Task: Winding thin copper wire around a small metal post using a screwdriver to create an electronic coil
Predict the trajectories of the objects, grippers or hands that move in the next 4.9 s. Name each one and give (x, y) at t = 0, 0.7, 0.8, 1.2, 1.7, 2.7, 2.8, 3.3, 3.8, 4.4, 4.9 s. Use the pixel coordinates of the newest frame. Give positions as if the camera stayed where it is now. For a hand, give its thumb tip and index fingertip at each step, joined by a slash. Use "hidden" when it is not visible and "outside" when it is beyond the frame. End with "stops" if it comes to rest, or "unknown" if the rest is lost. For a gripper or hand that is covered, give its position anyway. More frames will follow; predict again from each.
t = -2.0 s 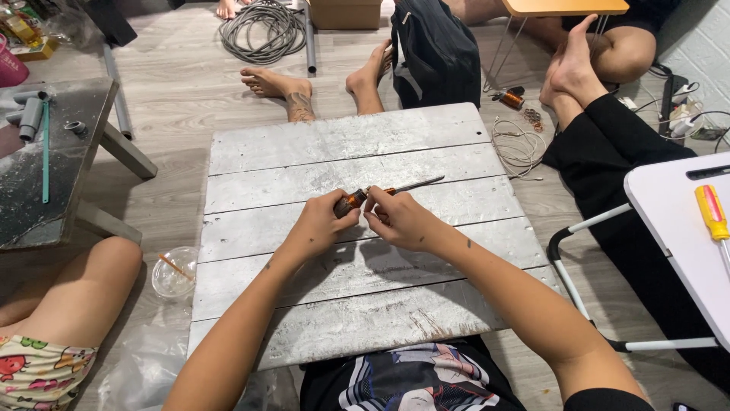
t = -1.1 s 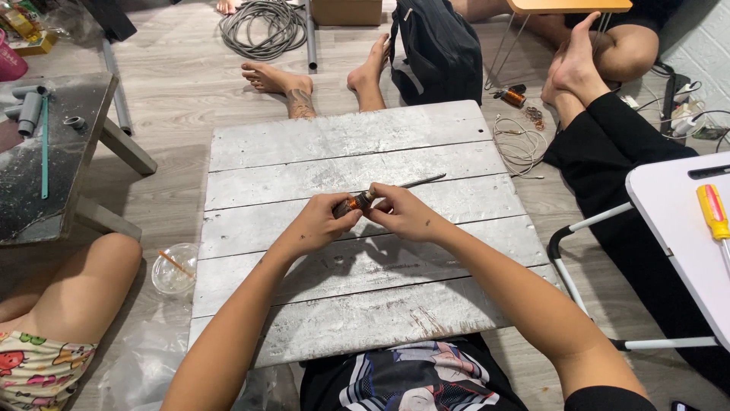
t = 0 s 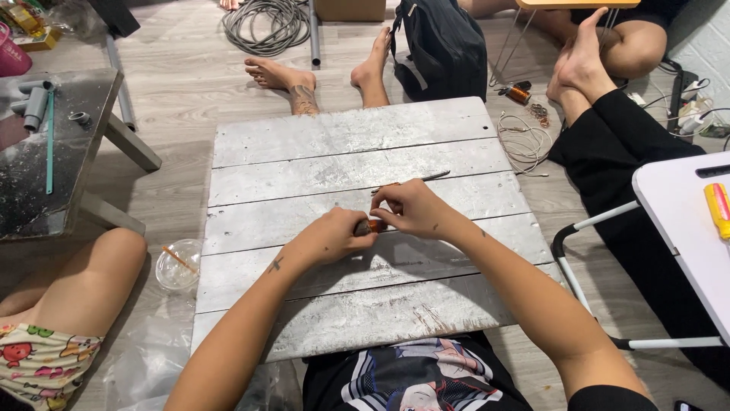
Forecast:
dark motor armature with copper windings: (364, 227) (347, 202) (346, 201) (340, 193) (355, 221) (338, 200) (337, 200) (348, 217) (350, 224) (343, 204) (358, 228)
left hand: (376, 236)/(362, 240) (362, 206)/(350, 219) (362, 203)/(350, 218) (355, 193)/(346, 214) (363, 230)/(360, 240) (352, 209)/(330, 202) (350, 210)/(331, 201) (346, 234)/(351, 214) (347, 243)/(346, 221) (353, 219)/(346, 207) (358, 246)/(360, 232)

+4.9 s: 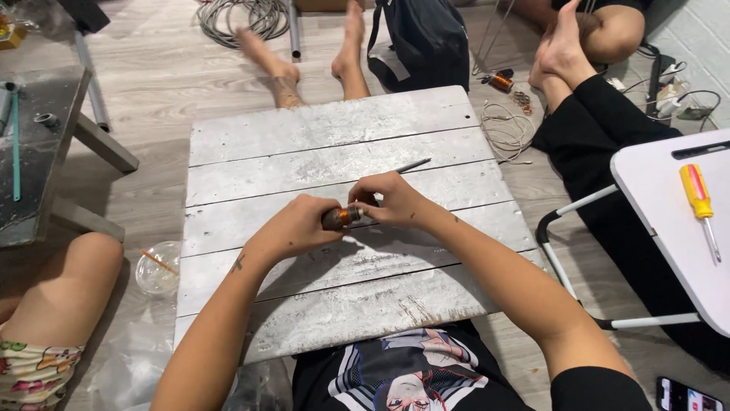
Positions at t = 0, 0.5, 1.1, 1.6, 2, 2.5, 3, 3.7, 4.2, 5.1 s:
dark motor armature with copper windings: (335, 218) (343, 223) (330, 195) (329, 190) (329, 188) (304, 174) (253, 162) (226, 154) (277, 160) (325, 191)
thin metal rod with copper coil: (401, 169) (401, 169) (401, 169) (401, 169) (401, 169) (387, 174) (403, 165) (434, 157) (397, 164) (395, 164)
left hand: (337, 237)/(338, 222) (342, 244)/(339, 221) (346, 207)/(337, 195) (343, 189)/(345, 200) (342, 189)/(345, 195) (315, 167)/(320, 175) (250, 143)/(261, 149) (220, 138)/(233, 144) (287, 151)/(293, 159) (342, 196)/(332, 182)
right hand: (353, 202)/(352, 202) (350, 207)/(355, 205) (352, 204)/(350, 203) (354, 198)/(351, 198) (356, 194)/(356, 191) (366, 194)/(365, 183) (374, 173)/(373, 168) (407, 153)/(406, 149) (392, 168)/(373, 163) (342, 214)/(330, 200)

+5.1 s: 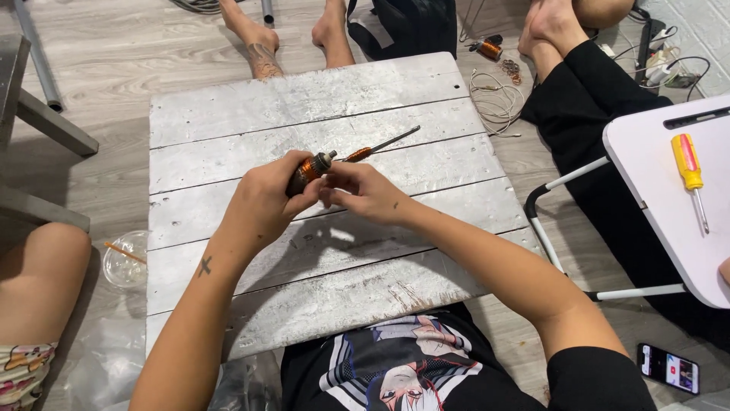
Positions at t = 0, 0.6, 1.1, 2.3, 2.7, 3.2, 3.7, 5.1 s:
dark motor armature with copper windings: (303, 175) (311, 179) (292, 164) (303, 182) (290, 172) (299, 180) (319, 205) (306, 190)
left hand: (322, 179)/(311, 164) (328, 182)/(316, 165) (316, 163)/(303, 158) (311, 200)/(300, 185) (308, 179)/(285, 168) (302, 190)/(289, 176) (312, 220)/(310, 197) (330, 206)/(321, 202)
right hand: (323, 199)/(310, 184) (328, 188)/(330, 187) (337, 173)/(337, 175) (331, 200)/(328, 201) (333, 195)/(332, 194) (333, 193)/(334, 189) (338, 181)/(337, 180) (329, 194)/(334, 195)

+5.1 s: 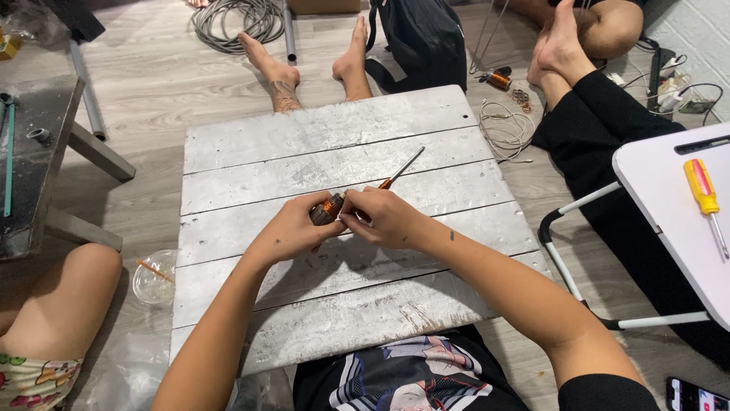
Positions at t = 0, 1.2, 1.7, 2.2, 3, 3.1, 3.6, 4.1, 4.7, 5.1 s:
dark motor armature with copper windings: (323, 212) (323, 210) (345, 240) (332, 222) (325, 218) (320, 214) (304, 202) stops
thin metal rod with copper coil: (396, 176) (396, 176) (396, 176) (396, 176) (396, 176) (396, 176) (377, 185) (379, 184) stops
left hand: (345, 227)/(336, 224) (339, 216)/(332, 225) (359, 249)/(335, 257) (349, 224)/(330, 233) (340, 200)/(337, 219) (332, 195)/(334, 211) (309, 179)/(319, 191) (313, 179)/(322, 192) (317, 181)/(325, 194) (319, 182)/(326, 195)
right hand: (344, 216)/(348, 218) (349, 209)/(350, 210) (350, 219)/(352, 220) (348, 221)/(348, 220) (349, 214)/(351, 212) (348, 211)/(350, 207) (358, 205)/(353, 203) (361, 198)/(356, 193) (366, 193)/(360, 188) (367, 193)/(360, 188)

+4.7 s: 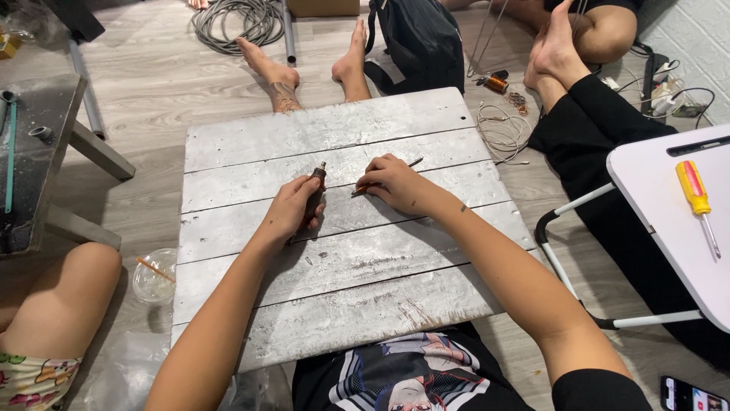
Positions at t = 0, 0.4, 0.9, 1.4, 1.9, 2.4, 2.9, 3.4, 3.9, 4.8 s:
dark motor armature with copper windings: (311, 199) (311, 199) (316, 198) (315, 200) (279, 183) (226, 170) (190, 169) (200, 170) (187, 176) (167, 182)
thin metal rod with copper coil: (387, 178) (386, 178) (386, 179) (386, 179) (395, 172) (425, 157) (424, 154) (420, 158) (400, 165) (425, 147)
left hand: (319, 179)/(327, 192) (320, 180)/(328, 193) (324, 181)/(326, 197) (324, 181)/(326, 196) (273, 158)/(286, 165) (209, 149)/(225, 154) (169, 148)/(186, 153) (184, 149)/(200, 154) (161, 152)/(180, 155) (139, 161)/(158, 162)
right hand: (368, 192)/(362, 186) (368, 191)/(361, 186) (369, 192)/(362, 186) (369, 191)/(362, 186) (373, 171)/(364, 168) (398, 161)/(392, 154) (402, 158)/(391, 150) (402, 167)/(384, 164) (386, 175)/(373, 167) (424, 145)/(411, 146)

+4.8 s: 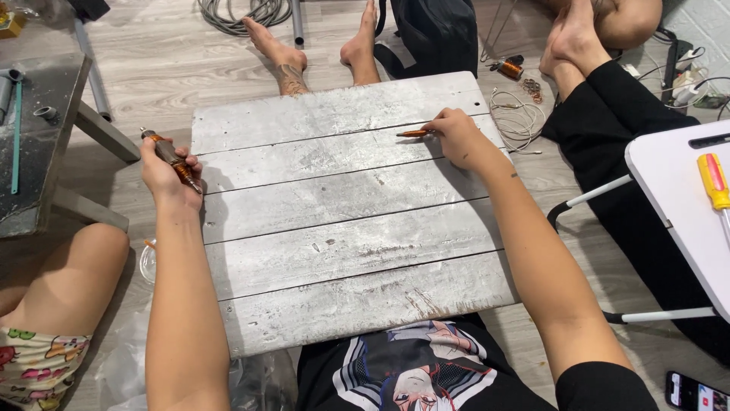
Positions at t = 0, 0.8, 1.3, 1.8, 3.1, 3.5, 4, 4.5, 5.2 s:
dark motor armature with copper windings: (172, 161) (168, 157) (175, 155) (279, 162) (344, 195) (348, 198) (359, 212) (360, 217) (353, 200)
thin metal rod with copper coil: (439, 132) (478, 119) (481, 116) (428, 133) (429, 124) stops
left hand: (144, 139)/(163, 140) (142, 137)/(160, 137) (147, 128)/(167, 131) (275, 136)/(290, 146) (356, 201)/(351, 176) (359, 203)/(355, 179) (368, 217)/(363, 198) (365, 228)/(355, 213) (365, 208)/(348, 199)
right hand: (438, 131)/(424, 131) (478, 123)/(469, 116) (477, 123)/(471, 114) (430, 134)/(416, 141) (367, 196)/(358, 197) (377, 188)/(377, 188) (378, 187)/(379, 186) (371, 199)/(378, 195) (368, 198)/(372, 193)

